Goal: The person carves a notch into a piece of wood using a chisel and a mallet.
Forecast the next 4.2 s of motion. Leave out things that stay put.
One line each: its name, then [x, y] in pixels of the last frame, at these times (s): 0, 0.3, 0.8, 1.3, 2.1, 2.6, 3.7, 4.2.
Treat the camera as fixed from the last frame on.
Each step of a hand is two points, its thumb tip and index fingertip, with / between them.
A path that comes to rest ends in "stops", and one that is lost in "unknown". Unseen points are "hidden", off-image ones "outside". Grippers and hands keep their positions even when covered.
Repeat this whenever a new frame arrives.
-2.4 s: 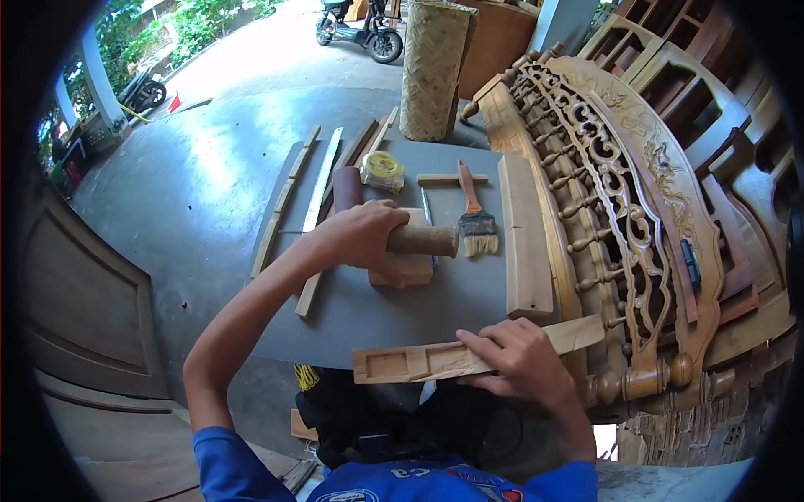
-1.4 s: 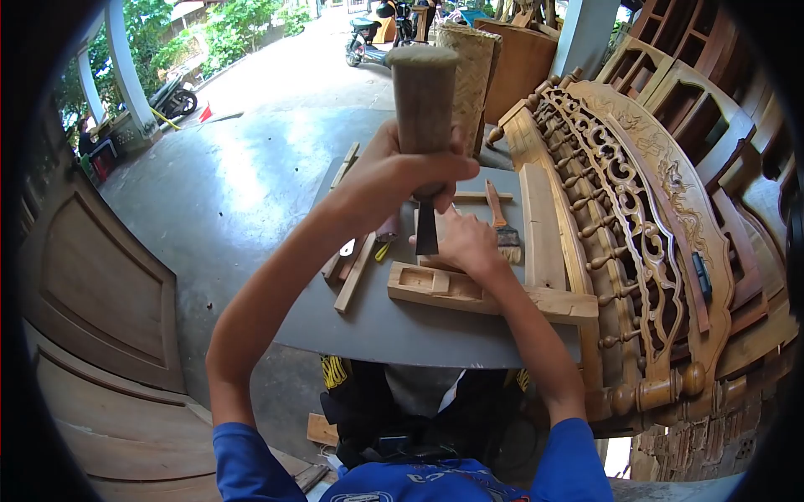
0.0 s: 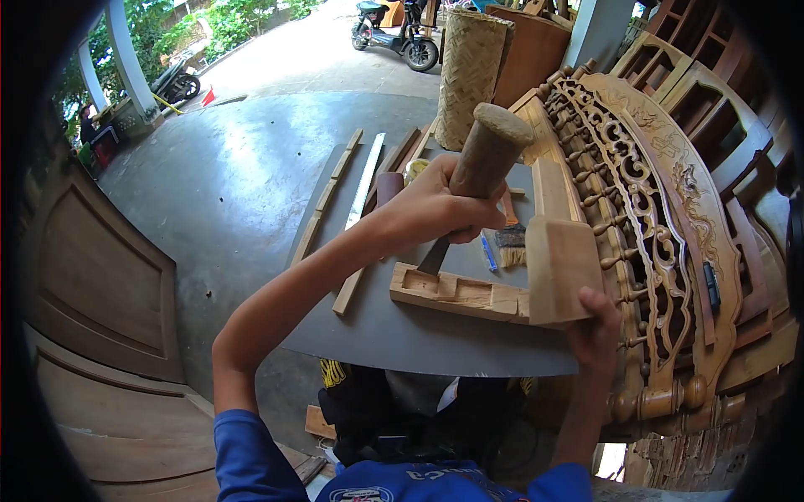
wooden-handled chisel: [471, 182] [477, 185] [374, 114] [419, 163] [417, 163] [421, 163] [494, 208] [511, 226]
wooden block mallet: [563, 270] [552, 283] [526, 301] [525, 307] [527, 312] stops
maroon sandpaper roll: [389, 188] [389, 188] [389, 188] [387, 213] [460, 215] stops
yellow tape measure: [417, 169] [417, 169] [417, 169] [434, 186] [441, 183] [427, 180] stops
left hand: [499, 223]/[495, 201] [505, 227]/[500, 205] [425, 118]/[409, 118] [426, 195]/[433, 167] [442, 193]/[429, 166] [452, 182]/[434, 164] [518, 230]/[509, 194] [533, 250]/[516, 225]
right hand: [588, 291]/[576, 255] [568, 306]/[584, 248] [534, 335]/[552, 279] [527, 339]/[543, 290] [528, 343]/[544, 294] stops

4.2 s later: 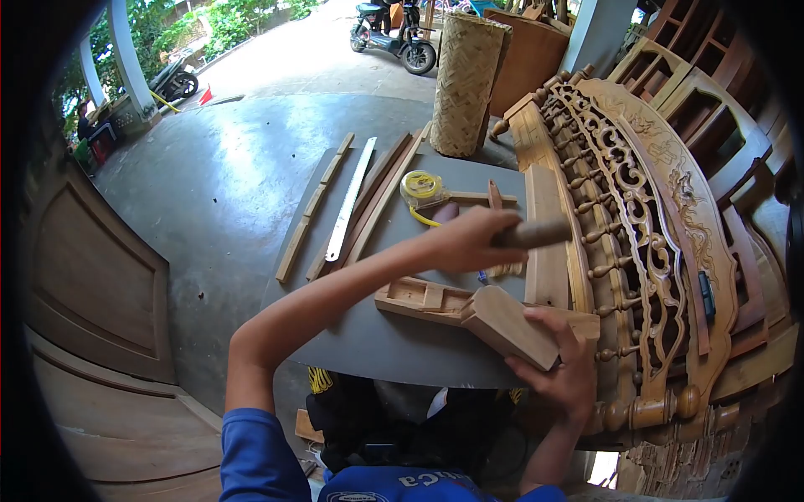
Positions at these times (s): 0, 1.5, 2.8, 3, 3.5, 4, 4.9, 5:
wooden-handled chisel: [500, 236] [464, 211] [436, 193] stops
wooden block mallet: [510, 328] [514, 324] [460, 56] [534, 10] [508, 7] outside [469, 64] [521, 23]
left hand: [521, 261]/[505, 234] [500, 231]/[489, 199] [466, 209]/[458, 187] [469, 210]/[460, 186] [461, 201]/[453, 181] [462, 207]/[451, 187] stops
right hand: [509, 361]/[530, 310] [517, 359]/[540, 305] [474, 7]/outside outside outside outside [488, 44]/outside outside

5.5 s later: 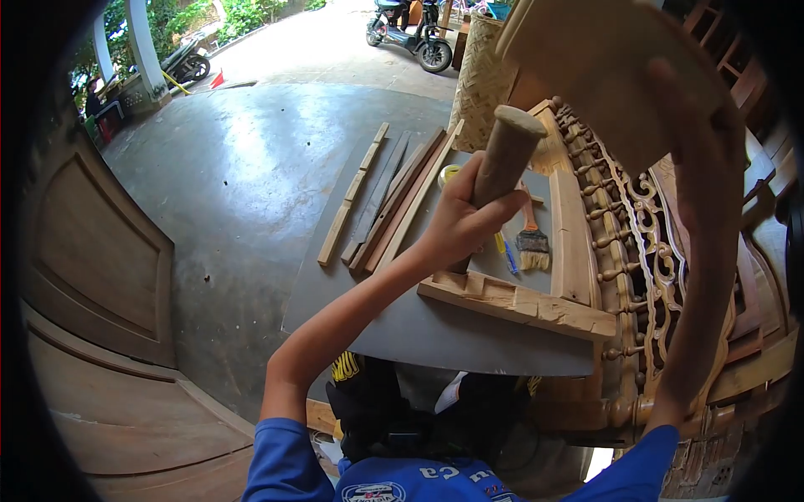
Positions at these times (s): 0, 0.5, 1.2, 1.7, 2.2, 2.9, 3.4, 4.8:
wooden-handled chisel: [492, 184] [431, 168] [476, 180] [481, 182] [463, 176] [465, 176] [467, 177] [482, 184]
wooden block mallet: [609, 73] [672, 135] [671, 156] [670, 159] [630, 135] [612, 115] [617, 56] [576, 45]
left hand: [522, 201]/[510, 182] [445, 145]/[445, 138] [508, 188]/[495, 170] [508, 187]/[505, 164] [488, 173]/[481, 158] [491, 172]/[484, 157] [493, 179]/[487, 161] [514, 194]/[505, 174]
right hand: [651, 73]/[650, 32] [715, 156]/[716, 121] [709, 178]/[712, 142] [713, 180]/[715, 138] [682, 150]/[678, 93] [663, 121]/[659, 59] [663, 32]/outside [593, 15]/outside

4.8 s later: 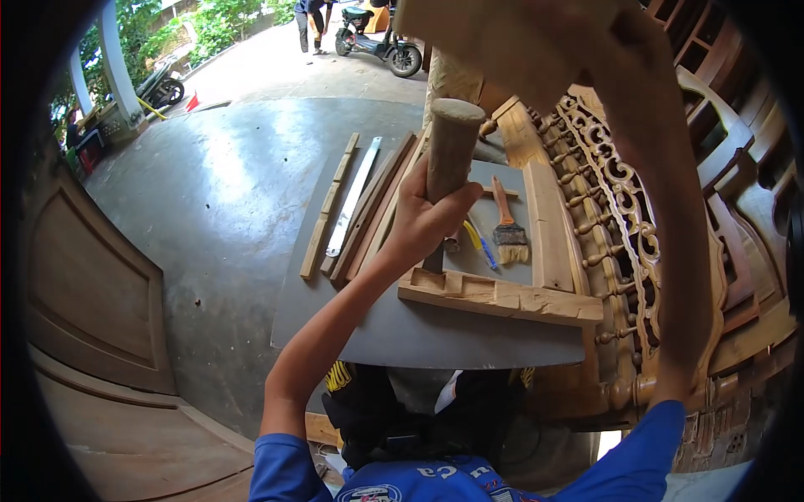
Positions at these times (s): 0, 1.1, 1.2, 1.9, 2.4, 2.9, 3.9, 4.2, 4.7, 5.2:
wooden-handled chisel: [445, 184] [451, 190] [451, 193] [453, 197] [452, 194] [446, 187] [441, 164] [462, 179] [441, 184] [429, 186]
wooden block mallet: [509, 35] [534, 40] [480, 79] [528, 55] [553, 57] [549, 90] [504, 229] [506, 230] [506, 229] [508, 210]
left hand: [477, 190]/[467, 172] [481, 201]/[473, 176] [479, 202]/[471, 180] [478, 209]/[470, 192] [478, 206]/[472, 188] [470, 193]/[463, 177] [470, 152]/[465, 147] [490, 181]/[485, 164] [468, 185]/[461, 167] [456, 186]/[447, 166]
right hand: [517, 2]/outside [543, 16]/outside [520, 40]/outside outside [558, 23]/outside [574, 86]/[572, 44] [511, 241]/[528, 222] [511, 242]/[529, 222] [510, 242]/[529, 222] [515, 228]/[539, 196]

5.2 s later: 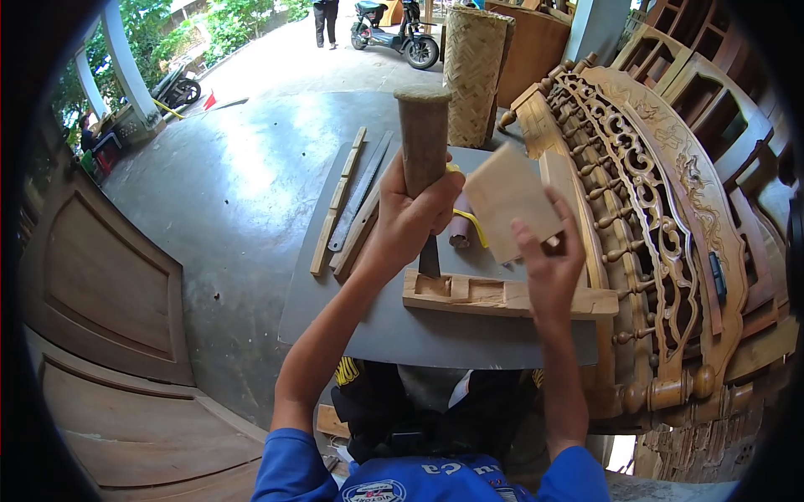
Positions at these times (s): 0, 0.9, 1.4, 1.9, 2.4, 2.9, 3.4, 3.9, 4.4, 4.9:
wooden-handled chisel: [426, 179] [424, 182] [433, 196] [439, 198] [440, 200] [441, 196] [444, 180] [474, 199] [511, 236] [577, 273]
wooden block mallet: [513, 203] [394, 15] [408, 45] [404, 60] [448, 66] [498, 22] [509, 224] [504, 235] stops
left hand: [454, 179]/[445, 158] [451, 183]/[441, 159] [459, 196]/[448, 168] [465, 203]/[454, 178] [469, 205]/[457, 183] [471, 204]/[460, 175] [469, 176]/[465, 163] [492, 153]/[506, 180] [542, 275]/[526, 214] [425, 294]/[431, 289]
right hand: [520, 224]/[547, 188] outside outside outside [481, 33]/outside outside [532, 230]/[540, 218] [516, 235]/[530, 225] [605, 251]/[596, 184] [653, 255]/[644, 238]

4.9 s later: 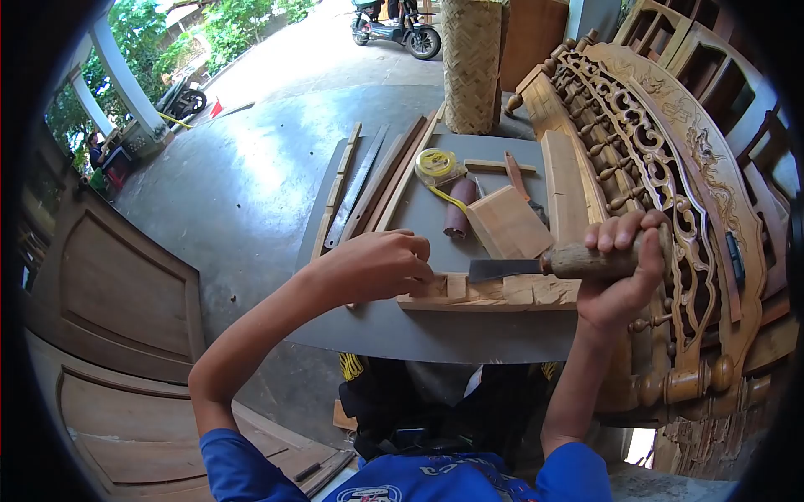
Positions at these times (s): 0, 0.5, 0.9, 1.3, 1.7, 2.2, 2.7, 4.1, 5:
wooden-handled chisel: [568, 261] [559, 252] [530, 246] [417, 286] [384, 329] [389, 332] [405, 259] [405, 195] [522, 286]
notched wooden workpiece: [506, 292] [506, 292] [506, 292] [464, 299] [472, 292] [434, 291] [394, 303] [432, 284] [475, 303]
left hand: [416, 288]/[422, 282] [406, 257]/[413, 248] [402, 308]/[396, 255] [406, 310]/[398, 270] [407, 314]/[398, 273] [401, 293]/[402, 270] [399, 313]/[386, 262] [409, 316]/[396, 250] [416, 316]/[406, 278]
right hand: [656, 238]/[645, 219] [601, 243]/[619, 172] [624, 229]/[616, 182] [476, 306]/[534, 213] [387, 419]/[502, 340] [386, 443]/[520, 334] [413, 207]/[486, 158] [372, 126]/[411, 103] [608, 257]/[603, 264]

